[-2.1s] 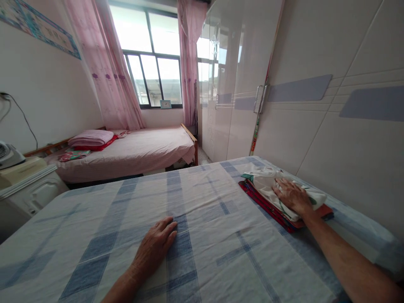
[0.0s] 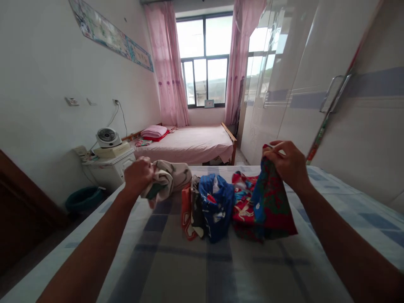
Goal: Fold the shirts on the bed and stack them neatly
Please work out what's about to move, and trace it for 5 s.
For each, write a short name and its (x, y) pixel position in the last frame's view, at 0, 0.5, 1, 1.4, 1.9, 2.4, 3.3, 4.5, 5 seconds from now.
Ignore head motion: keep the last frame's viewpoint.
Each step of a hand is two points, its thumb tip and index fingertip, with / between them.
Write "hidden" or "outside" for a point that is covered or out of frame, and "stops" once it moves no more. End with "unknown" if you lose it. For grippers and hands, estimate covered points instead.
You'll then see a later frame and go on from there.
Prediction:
blue basketball jersey: (215, 205) (208, 204) (238, 181) (173, 191) stops
cream shirt with green dots and yellow sleeves: (165, 180) (161, 210) (149, 201) (144, 223) (138, 197) (57, 192) (118, 233) (119, 226) (119, 226)
red patterned shirt: (265, 202) (257, 208) (257, 219) (254, 214) (229, 206) (103, 183) (151, 247) (154, 204) (154, 204)
dark gray shirt: (196, 206) (192, 213) (177, 185) (182, 194) (160, 144) (88, 136) (154, 201) (119, 204) (119, 204)
orange printed shirt: (187, 212) (187, 212) (187, 212) (194, 225) (192, 168) (116, 130) (135, 183) stops
left hand: (155, 167)/(150, 173) (188, 213)/(189, 213) (152, 155)/(155, 155) (188, 217)/(190, 212) (144, 150)/(147, 150) (70, 135)/(76, 135) (127, 226)/(134, 204) (173, 238)/(182, 222) (181, 249)/(187, 230)
right hand: (274, 151)/(280, 153) (216, 205)/(217, 206) (266, 160)/(262, 156) (203, 216)/(205, 212) (213, 143)/(209, 145) (138, 94)/(135, 96) (186, 196)/(185, 197) (234, 218)/(230, 206) unknown

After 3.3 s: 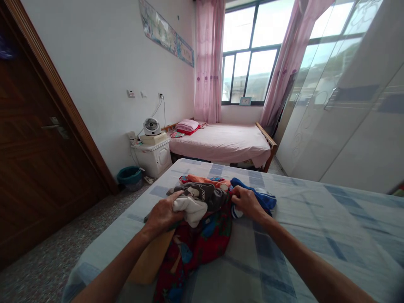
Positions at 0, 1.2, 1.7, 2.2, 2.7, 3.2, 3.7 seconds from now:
blue basketball jersey: (260, 199) (260, 199) (260, 199) (239, 192) (292, 171) (341, 203) (359, 276)
cream shirt with green dots and yellow sleeves: (180, 219) (170, 210) stops
red patterned shirt: (202, 240) (206, 187) stops
dark gray shirt: (205, 195) (168, 188) stops
left hand: (181, 213)/(185, 193) (221, 238)/(231, 224) (228, 251)/(234, 233) (223, 194)/(225, 193) (237, 137)/(237, 141) unknown
right hand: (235, 197)/(232, 198) (289, 236)/(282, 221) unknown

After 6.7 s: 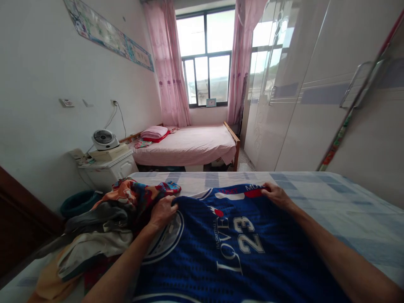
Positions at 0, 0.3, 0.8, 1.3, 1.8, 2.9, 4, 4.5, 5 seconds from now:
blue basketball jersey: (230, 240) (240, 236) (243, 231) (239, 233) (242, 234) (243, 197) (240, 218) stops
left hand: (176, 203)/(178, 200) (179, 183)/(184, 179) (193, 220)/(197, 207) (186, 205)/(184, 207) (201, 194)/(199, 185) (181, 207)/(181, 191) (181, 249)/(184, 237) (179, 250)/(182, 242) (202, 253)/(202, 228)
right hand: (264, 190)/(262, 191) (301, 172)/(304, 172) (273, 210)/(268, 197) (301, 205)/(306, 203) (287, 196)/(286, 195) (336, 213)/(331, 201) (333, 239)/(323, 225) (331, 237)/(321, 224) (296, 237)/(287, 221)

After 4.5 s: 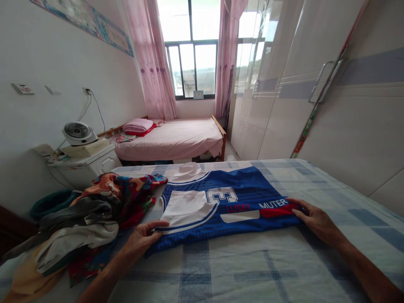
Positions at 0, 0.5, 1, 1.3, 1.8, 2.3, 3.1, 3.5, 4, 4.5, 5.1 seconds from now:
blue basketball jersey: (224, 202) (224, 201) (221, 203) (220, 204) (223, 203) (224, 204) (223, 199) (224, 213) stops
left hand: (165, 233)/(169, 227) (187, 234)/(188, 213) (179, 173)/(175, 177) (182, 173)/(178, 176) (179, 172)/(181, 169) (185, 187)/(186, 182) (181, 174)/(182, 166) (176, 219)/(180, 220) (173, 189)/(174, 186) (174, 190)/(177, 188) (199, 246)/(207, 230)
right hand: (293, 209)/(287, 200) (267, 212)/(261, 201) (253, 166)/(255, 171) (248, 165)/(249, 166) (249, 164)/(252, 160) (260, 176)/(264, 171) (265, 170)/(262, 168) (281, 197)/(275, 194) (277, 182)/(277, 183) (268, 182)/(267, 177) (253, 207)/(248, 196)

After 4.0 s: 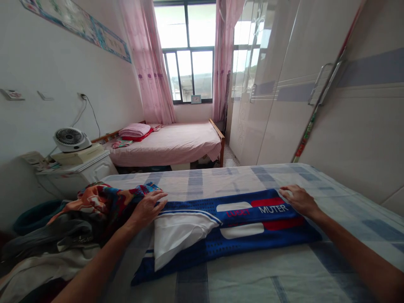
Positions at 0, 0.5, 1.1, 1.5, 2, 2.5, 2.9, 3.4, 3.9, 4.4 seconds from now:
blue basketball jersey: (227, 226) (227, 226) (227, 226) (227, 226) (226, 227) (227, 228) (228, 227) (245, 219) (263, 219) (263, 219)
left hand: (167, 202)/(169, 197) (168, 203)/(172, 200) (195, 275)/(205, 252) (167, 245)/(173, 233) (161, 230)/(156, 242) (171, 235)/(171, 231) (167, 239)/(169, 239) (204, 205)/(204, 190) (259, 238)/(258, 216) (221, 218)/(233, 205)
right hand: (282, 191)/(281, 191) (271, 190)/(270, 184) (257, 221)/(251, 207) (264, 224)/(260, 210) (271, 222)/(268, 212) (242, 222)/(237, 206) (216, 238)/(211, 219) (251, 202)/(240, 197) (282, 204)/(269, 206) (268, 226)/(261, 208)

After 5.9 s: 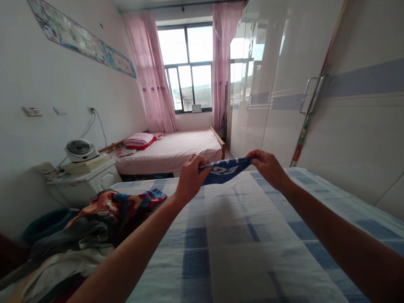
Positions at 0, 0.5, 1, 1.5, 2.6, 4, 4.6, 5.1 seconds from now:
blue basketball jersey: (226, 169) (214, 218) (214, 218) (214, 217) (210, 216) (322, 177) (289, 240) (289, 240)
left hand: (208, 167)/(204, 170) (189, 214)/(189, 213) (193, 215)/(187, 208) (185, 202)/(186, 204) (215, 259)/(212, 229) (194, 229)/(199, 217) (194, 233)/(202, 225) (193, 230)/(199, 224)
right hand: (251, 163)/(245, 160) (240, 202)/(236, 196) (226, 192)/(229, 183) (220, 183)/(218, 182) (225, 206)/(225, 198) (342, 169)/(338, 162) (333, 219)/(348, 204) (220, 232)/(216, 218)

